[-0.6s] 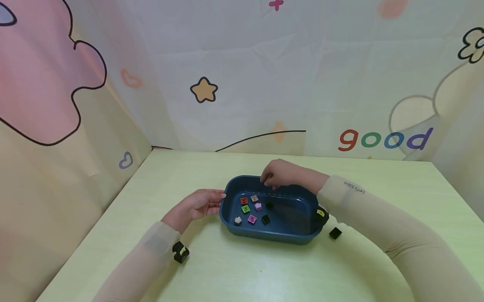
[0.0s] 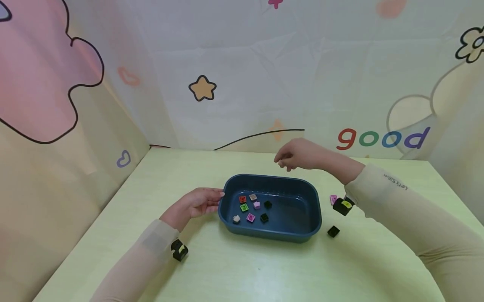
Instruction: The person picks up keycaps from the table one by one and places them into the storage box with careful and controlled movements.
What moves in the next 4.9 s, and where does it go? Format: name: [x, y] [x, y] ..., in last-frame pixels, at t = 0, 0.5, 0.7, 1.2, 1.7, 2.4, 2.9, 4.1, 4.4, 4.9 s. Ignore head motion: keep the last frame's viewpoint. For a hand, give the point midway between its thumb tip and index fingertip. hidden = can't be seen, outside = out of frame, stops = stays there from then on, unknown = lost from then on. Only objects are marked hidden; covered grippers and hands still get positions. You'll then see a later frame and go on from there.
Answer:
black keycap: [334, 232] [334, 232] [334, 232] [334, 232] [334, 232] [334, 232] [334, 232] [340, 217] [339, 206] [327, 187]
right hand: [277, 164] [301, 165] [310, 168] [331, 185] [338, 206] [331, 226] [330, 227] [336, 214] [335, 203] [325, 187]

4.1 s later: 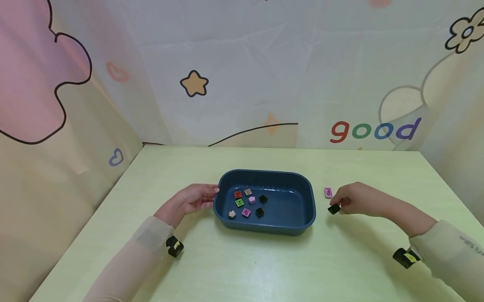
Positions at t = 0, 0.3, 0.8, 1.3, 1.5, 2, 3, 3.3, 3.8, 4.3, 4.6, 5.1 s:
black keycap: [334, 209] [332, 198] [321, 179] [300, 173] [289, 174] [273, 184] [266, 197] [269, 201] [269, 206] [268, 211] stops
right hand: [330, 206] [329, 196] [319, 180] [298, 174] [289, 174] [275, 183] [269, 195] [270, 199] [270, 203] [270, 204] [269, 204] [269, 198]

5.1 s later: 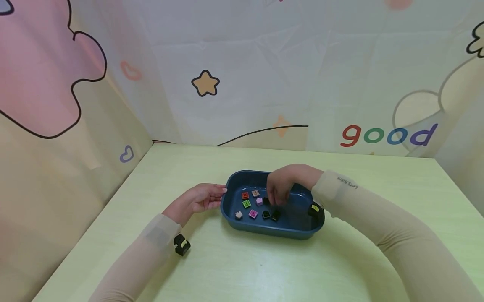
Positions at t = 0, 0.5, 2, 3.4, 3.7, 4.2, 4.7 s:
pink rectangular keycap: [338, 198] [338, 198] [338, 198] [335, 193] [338, 190] [348, 177] [352, 165]
right hand: [277, 201] [279, 184] [335, 181] [335, 194] [338, 191] [347, 180] [352, 169]

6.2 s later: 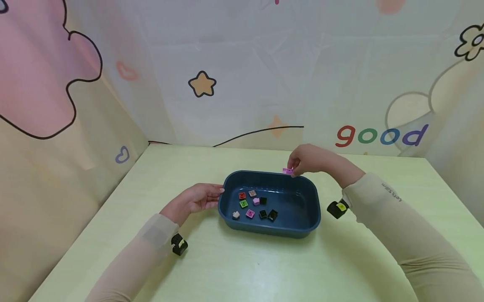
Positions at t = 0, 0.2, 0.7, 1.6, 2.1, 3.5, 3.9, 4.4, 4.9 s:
pink rectangular keycap: [288, 171] [283, 174] [275, 180] [272, 188] [272, 194] stops
right hand: [290, 172] [285, 175] [277, 180] [275, 187] [275, 193] [279, 182] [285, 172] [293, 167] [303, 174]

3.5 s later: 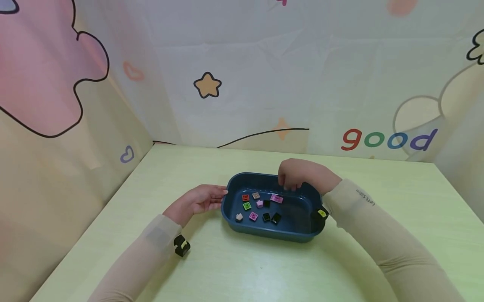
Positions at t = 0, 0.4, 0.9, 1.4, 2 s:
right hand: [283, 185] [289, 175] [297, 170] [308, 178] [335, 198]

